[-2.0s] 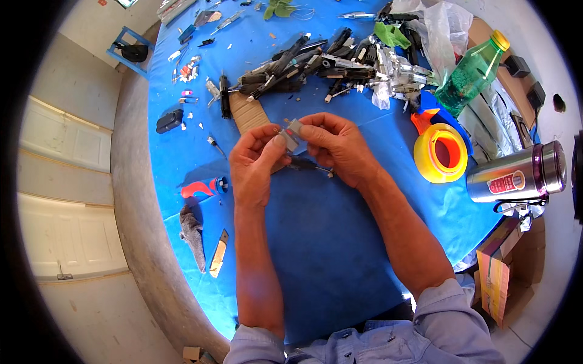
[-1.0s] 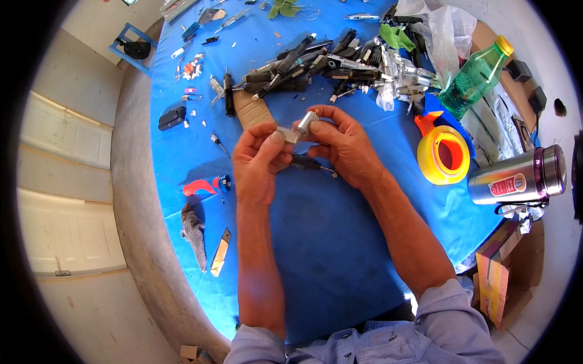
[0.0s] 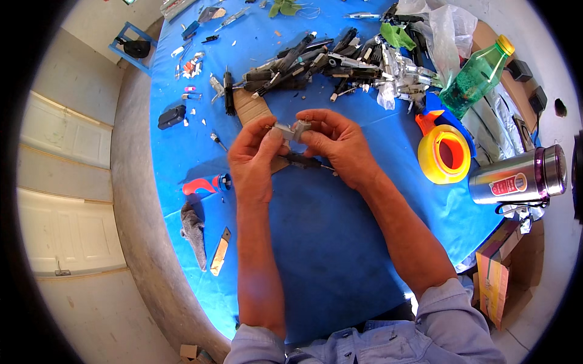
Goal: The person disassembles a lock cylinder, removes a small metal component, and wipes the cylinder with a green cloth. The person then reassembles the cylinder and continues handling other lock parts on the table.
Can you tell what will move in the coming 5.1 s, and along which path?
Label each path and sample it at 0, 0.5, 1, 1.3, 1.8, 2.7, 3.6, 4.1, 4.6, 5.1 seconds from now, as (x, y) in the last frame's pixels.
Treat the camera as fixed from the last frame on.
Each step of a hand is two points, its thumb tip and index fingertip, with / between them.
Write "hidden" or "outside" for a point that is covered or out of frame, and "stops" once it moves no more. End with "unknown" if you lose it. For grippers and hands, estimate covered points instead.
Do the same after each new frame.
small silver motor: (284, 131) (287, 132) (291, 133) (291, 130) (286, 124) (292, 125) (278, 125) (278, 138) (266, 139) (272, 131)
small silver motor: (302, 128) (303, 128) (304, 127) (305, 126) (307, 123) (304, 125) (297, 144) (305, 138) stops
long black cylindrical housing: (304, 161) (304, 161) (304, 161) (304, 161) (304, 161) (304, 161) (304, 161) (299, 159) (298, 161) (298, 129)
left hand: (273, 132)/(271, 119) (275, 131)/(272, 119) (280, 129)/(279, 118) (285, 131)/(284, 119) (284, 132)/(278, 116) (291, 134)/(283, 117) (277, 131)/(269, 115) (276, 143)/(272, 129) (265, 141)/(260, 130) (272, 136)/(264, 124)
right hand: (303, 136)/(300, 119) (303, 134)/(299, 120) (304, 133)/(298, 120) (304, 132)/(300, 120) (305, 131)/(303, 118) (304, 133)/(301, 120) (304, 143)/(299, 123) (305, 149)/(307, 139) (305, 172)/(311, 160) (307, 135)/(306, 135)

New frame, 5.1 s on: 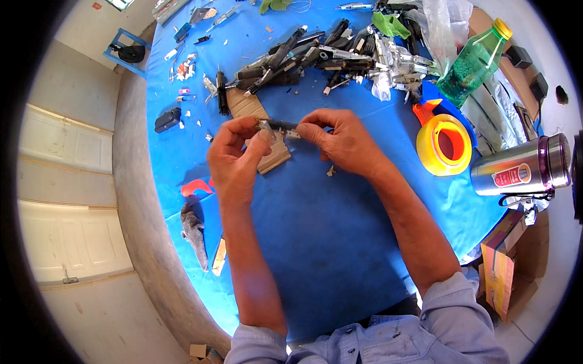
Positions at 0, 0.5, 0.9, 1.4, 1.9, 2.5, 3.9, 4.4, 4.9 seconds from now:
small silver motor: (265, 128) (275, 124) (277, 123) (276, 123) (273, 122) (275, 123) (280, 125) (286, 124) (292, 124)
long black cylindrical housing: (287, 126) (276, 111) (278, 113) (279, 115) (279, 114) (283, 104) (270, 111) (269, 103) (271, 99)
left hand: (265, 134)/(257, 121) (275, 130)/(267, 118) (278, 130)/(268, 117) (278, 128)/(268, 117) (274, 128)/(265, 116) (276, 130)/(265, 117) (279, 128)/(270, 119) (284, 131)/(275, 119) (293, 130)/(284, 120)
right hand: (301, 131)/(300, 131) (310, 116)/(298, 120) (309, 116)/(296, 114) (311, 113)/(298, 116) (316, 109)/(302, 117) (303, 120)/(298, 114) (303, 122)/(296, 118) (304, 122)/(295, 118) (311, 115)/(299, 115)

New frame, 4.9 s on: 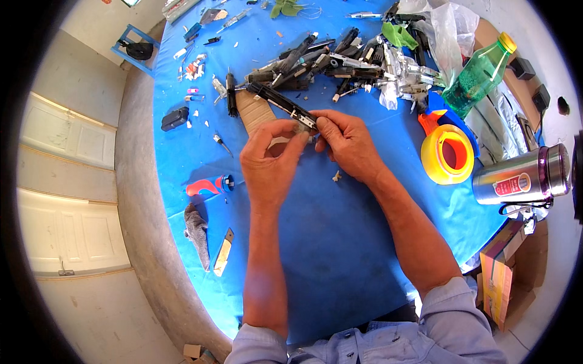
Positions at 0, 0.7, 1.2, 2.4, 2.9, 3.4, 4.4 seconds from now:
small silver motor: (302, 129) (298, 128) (293, 127) (292, 130) (300, 129) (300, 147) (300, 164)
long black cylindrical housing: (283, 104) (285, 110) (304, 97) (283, 115) (285, 114) (294, 108) (301, 134)
left hand: (301, 135)/(294, 125) (296, 133)/(287, 122) (289, 128)/(281, 121) (291, 132)/(284, 125) (298, 130)/(291, 124) (290, 133)/(286, 132) (296, 130)/(295, 127)
right hand: (319, 121)/(308, 121) (319, 117)/(308, 120) (335, 105)/(317, 106) (313, 123)/(300, 119) (320, 115)/(306, 115) (325, 108)/(311, 111) (320, 112)/(306, 124)

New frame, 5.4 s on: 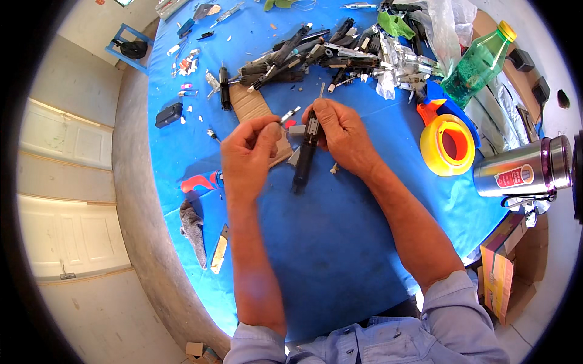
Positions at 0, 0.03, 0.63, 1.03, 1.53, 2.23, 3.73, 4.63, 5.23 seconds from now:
small silver motor: (297, 131) (297, 131) (297, 131) (297, 131) (297, 131) (297, 131) (297, 131) (295, 116) (303, 221)
long black cylindrical housing: (307, 150) (308, 150) (308, 149) (310, 150) (306, 149) (309, 151) (344, 138) (332, 141) (340, 156)
thin metal shaft with magnet tip: (287, 116) (284, 114) (292, 117) (296, 119) (304, 120) (304, 127) (278, 124) (283, 116) (272, 226)
left hand: (275, 127)/(277, 121) (273, 126)/(275, 120) (278, 127)/(278, 117) (285, 132)/(284, 119) (290, 134)/(286, 124) (289, 140)/(289, 122) (275, 130)/(272, 125) (271, 129)/(269, 118) (261, 240)/(251, 228)
right hand: (316, 101)/(305, 123) (317, 100)/(305, 122) (324, 94)/(306, 119) (323, 95)/(307, 118) (322, 96)/(307, 120) (321, 97)/(305, 121) (352, 81)/(340, 101) (332, 91)/(332, 105) (334, 93)/(328, 97)

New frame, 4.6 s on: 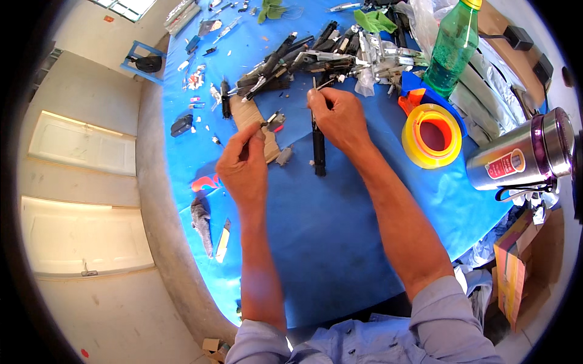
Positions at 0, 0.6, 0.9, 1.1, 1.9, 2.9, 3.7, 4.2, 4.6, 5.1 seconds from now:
small silver motor: (276, 122) (256, 207) (278, 285) (308, 316) (350, 349) (339, 353) (334, 361) (336, 359) (351, 342) (343, 344)
thin metal shaft with magnet tip: (268, 123) (237, 211) (255, 289) (285, 319) (334, 355) (331, 346) (327, 345) (327, 343) (311, 346) (332, 346)
left hand: (257, 135)/(255, 125) (231, 222)/(223, 212) (254, 295)/(247, 285) (280, 324)/(271, 315) (321, 361)/(324, 356) (322, 353)/(319, 349) (317, 353)/(314, 346) (314, 349)/(311, 343) (303, 352)/(298, 348) (324, 351)/(322, 348)
right hand: (312, 95)/(316, 108) (304, 98)/(302, 102) (301, 297)/(296, 266) (309, 326)/(305, 302) (349, 355)/(352, 342) (340, 357)/(340, 347) (331, 358)/(338, 358) (334, 357)/(342, 357) (348, 348)/(355, 337) (340, 349)/(343, 336)

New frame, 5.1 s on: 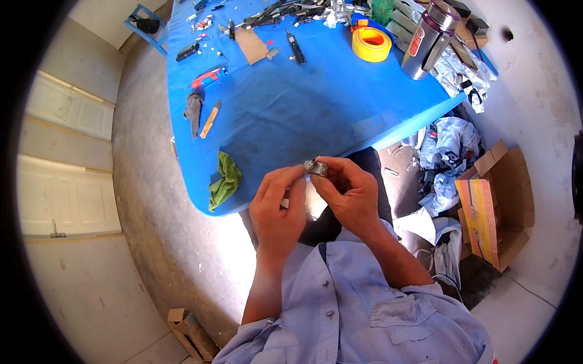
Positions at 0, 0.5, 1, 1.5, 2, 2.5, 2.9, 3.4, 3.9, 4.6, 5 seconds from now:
small silver motor: (318, 168) (317, 166) (265, 143) (270, 143) (266, 138) (289, 150) (313, 166) (325, 190) (314, 198) (333, 183) (307, 200)
thin metal shaft with magnet tip: (307, 167) (308, 174) (264, 156) (268, 155) (263, 149) (277, 157) (301, 172) (312, 192) (301, 195) (281, 195) (288, 198)
left hand: (299, 180)/(298, 169) (295, 185)/(300, 185) (255, 167)/(260, 170) (260, 164)/(262, 168) (257, 158)/(261, 163) (264, 165)/(274, 173) (285, 181)/(292, 185) (302, 203)/(300, 198) (281, 202)/(292, 214) (261, 195)/(274, 208) (268, 198)/(282, 211)
right hand: (316, 179)/(317, 160) (319, 177)/(318, 158) (313, 171)/(306, 164) (325, 172)/(316, 169) (325, 178)/(317, 174) (312, 170)/(310, 148) (317, 174)/(313, 160) (329, 199)/(326, 184) (317, 207)/(316, 191) (343, 178)/(331, 185) (314, 196)/(306, 201)

